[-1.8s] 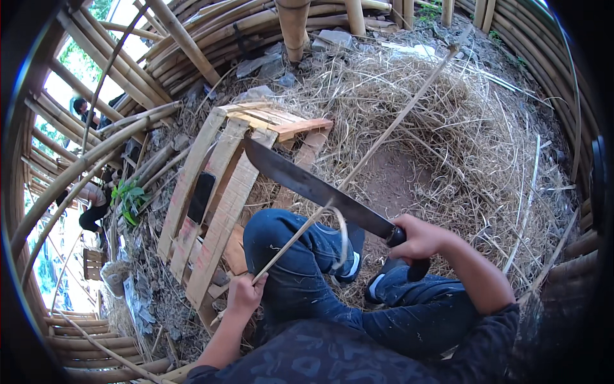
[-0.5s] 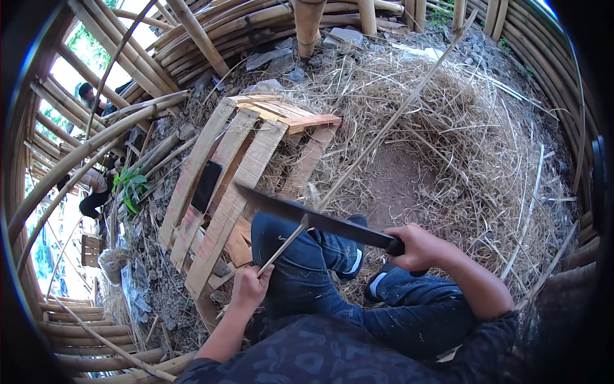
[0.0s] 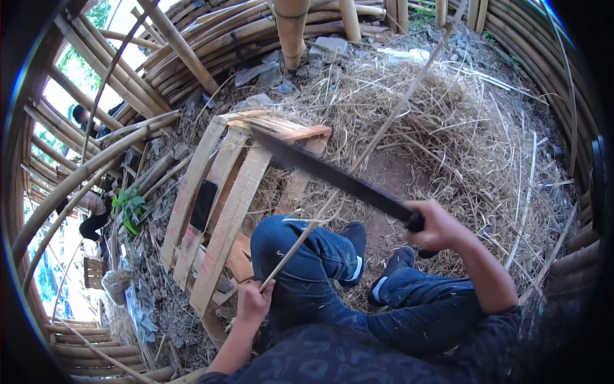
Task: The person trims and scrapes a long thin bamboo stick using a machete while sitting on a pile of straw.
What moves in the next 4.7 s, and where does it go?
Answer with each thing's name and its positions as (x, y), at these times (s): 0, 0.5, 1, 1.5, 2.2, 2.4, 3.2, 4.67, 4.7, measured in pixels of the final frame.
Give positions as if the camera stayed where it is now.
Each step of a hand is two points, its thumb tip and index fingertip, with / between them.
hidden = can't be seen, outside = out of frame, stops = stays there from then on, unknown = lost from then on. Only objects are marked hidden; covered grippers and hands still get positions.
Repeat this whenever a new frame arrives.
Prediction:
machete with black handle: (345, 182) (427, 132) (373, 186) (372, 161) (383, 173) (458, 134) (421, 148) (391, 238) (391, 235)
long thin bamboo stick: (353, 168) (365, 174) (353, 165) (340, 177) (371, 204) (386, 207) (383, 202) (378, 235) (380, 235)
left hand: (274, 280)/(263, 293) (279, 280)/(268, 291) (275, 282)/(262, 293) (276, 287)/(264, 298) (287, 287)/(273, 296) (285, 287)/(273, 295) (286, 285)/(274, 295) (300, 291)/(283, 297) (300, 291)/(283, 297)
right hand: (407, 235)/(406, 225) (427, 210)/(429, 201) (416, 240)/(415, 229) (424, 228)/(425, 220) (414, 246)/(420, 236) (428, 222)/(435, 218) (421, 236)/(427, 228) (370, 331)/(379, 317) (369, 333)/(378, 318)

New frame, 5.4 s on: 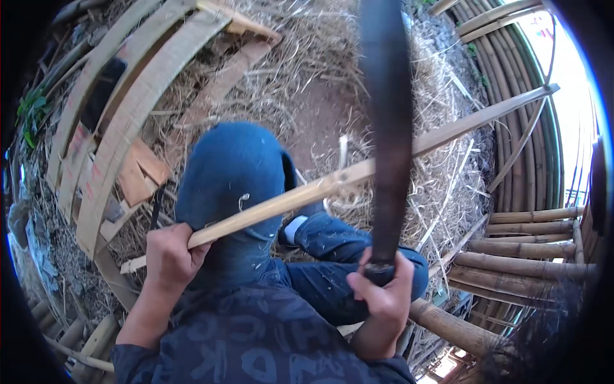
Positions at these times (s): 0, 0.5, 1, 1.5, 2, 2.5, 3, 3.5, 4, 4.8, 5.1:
machete with black handle: (392, 163) (427, 171) (468, 181) (455, 178) (437, 177) (474, 173) (462, 172) (475, 170) (480, 184) (482, 174) (476, 169)
long thin bamboo stick: (350, 176) (357, 142) (366, 142) (367, 161) (352, 159) (377, 174) (373, 157) (378, 177) (380, 185) (385, 175) (369, 175)
left hand: (215, 234)/(190, 243) (200, 229)/(175, 237) (203, 227)/(177, 233) (200, 231)/(170, 238) (198, 234)/(164, 244) (207, 235)/(175, 244) (205, 233)/(173, 242) (210, 232)/(177, 240) (206, 232)/(170, 240) (208, 232)/(172, 239) (213, 229)/(182, 232)
right hand: (359, 273)/(371, 261) (371, 244)/(382, 237) (407, 237)/(415, 230) (412, 236)/(419, 229) (392, 238)/(400, 233) (415, 223)/(424, 217) (406, 235)/(417, 228) (416, 233)/(426, 223) (408, 235)/(418, 223) (410, 230)/(423, 218) (415, 226)/(427, 215)

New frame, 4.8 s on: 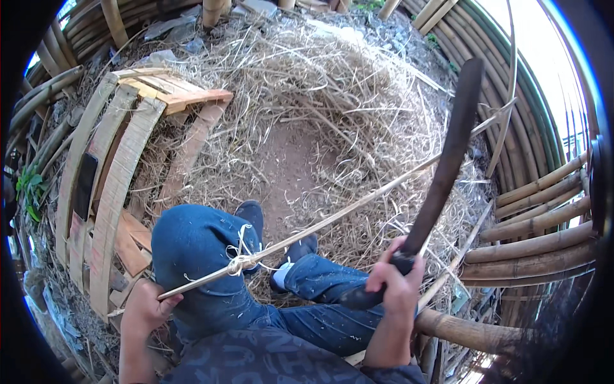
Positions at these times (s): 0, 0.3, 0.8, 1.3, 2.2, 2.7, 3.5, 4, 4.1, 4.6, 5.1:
machete with black handle: (439, 187) (430, 185) (364, 188) (394, 190) (313, 196) (343, 190) (400, 197) (391, 192) (327, 201) (256, 224) (190, 261)
long thin bamboo stick: (341, 213) (322, 220) (298, 200) (305, 224) (278, 230) (269, 232) (281, 230) (281, 225) (273, 222) (291, 193) (303, 186)
left hand: (183, 297)/(162, 304) (187, 294)/(168, 298) stops
right hand: (365, 270)/(379, 254) (369, 265)/(382, 250) (341, 279)/(349, 266) (356, 286)/(365, 271) (312, 304)/(318, 292) (314, 298)/(322, 284) (335, 272)/(348, 259) (327, 284)/(337, 270) (315, 295)/(323, 282) (267, 310)/(272, 297) (256, 319)/(257, 302)

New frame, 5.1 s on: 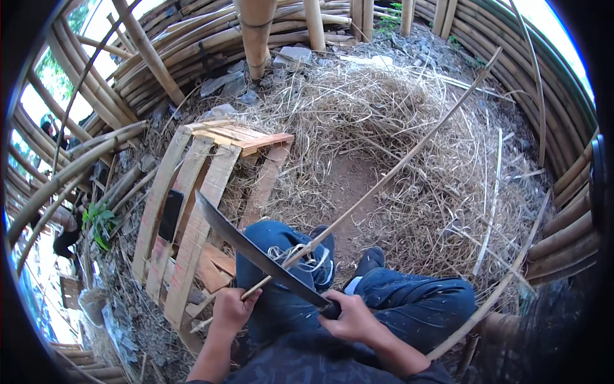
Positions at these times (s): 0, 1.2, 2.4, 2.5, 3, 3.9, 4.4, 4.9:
machete with black handle: (269, 266) (459, 171) (450, 176) (416, 184) (446, 178) (446, 185) (433, 194) (408, 208)
long thin bamboo stick: (360, 202) (377, 222) (368, 235) (355, 230) (367, 225) (367, 233) (356, 234) (331, 239)
left hand: (262, 290)/(245, 303) (261, 299)/(236, 305) (258, 299)/(233, 304) (257, 299)/(231, 305) (257, 295)/(233, 304) (260, 298)/(232, 306) (266, 297)/(236, 305) (270, 293)/(242, 303)
right hand: (323, 314)/(324, 299) (433, 245)/(440, 233) (417, 242)/(422, 229) (411, 251)/(416, 238) (408, 251)/(413, 239) (418, 249)/(424, 235) (400, 260)/(404, 251) (389, 276)/(393, 262)

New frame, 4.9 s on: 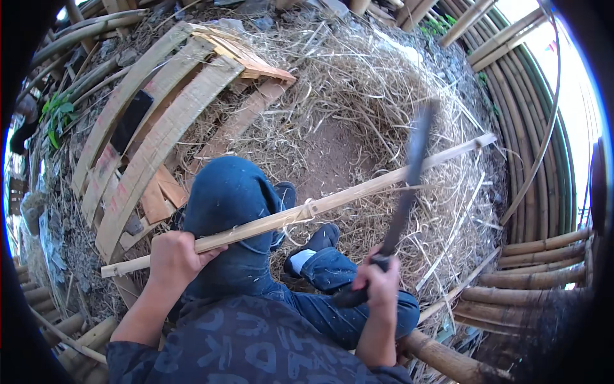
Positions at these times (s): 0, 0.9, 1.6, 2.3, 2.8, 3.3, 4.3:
machete with black handle: (403, 209) (337, 223) (322, 223) (319, 217) (317, 226) (353, 225) (312, 221)
long thin bamboo stick: (312, 208) (260, 213) (253, 208) (255, 206) (257, 209) (261, 206) (258, 210)
left hand: (226, 249)/(189, 251) (232, 239)/(198, 240) (223, 233)/(188, 239) stops
right hand: (359, 269)/(368, 257) (323, 292)/(322, 277) (318, 290)/(316, 277) (306, 286)/(307, 275) (304, 288)/(310, 277) (319, 286)/(323, 274) (309, 293)/(314, 284)

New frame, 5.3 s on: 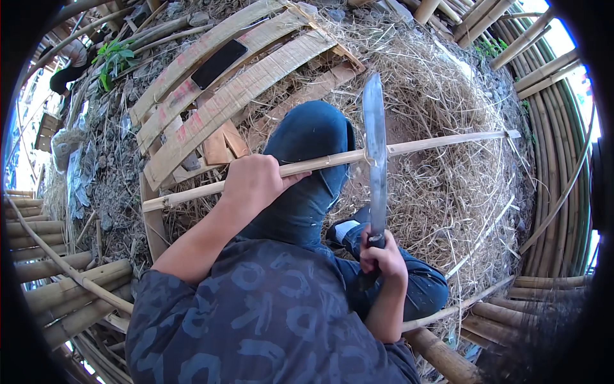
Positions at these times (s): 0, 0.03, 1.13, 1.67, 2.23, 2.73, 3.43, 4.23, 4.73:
machete with black handle: (378, 182) (379, 181) (368, 178) (375, 184) (403, 180) (404, 180) (404, 177) (407, 161) (395, 150)
long thin bamboo stick: (334, 159) (335, 160) (293, 181) (315, 172) (353, 165) (359, 165) (354, 166) (362, 152) (356, 150)
left hand: (306, 176)/(267, 178) (306, 177)/(267, 178) (222, 215)/(205, 197) (220, 202)/(204, 211) (257, 186)/(244, 197) (259, 184)/(249, 192) (262, 183)/(252, 191) (266, 174)/(257, 181) (267, 177)/(259, 179)
right hand: (363, 251)/(367, 242) (362, 251)/(366, 241) (349, 245)/(354, 234) (359, 248)/(363, 240) (375, 243)/(379, 233) (383, 247)/(386, 236) (381, 242)/(386, 234) (383, 223)/(391, 217) (377, 221)/(384, 214)

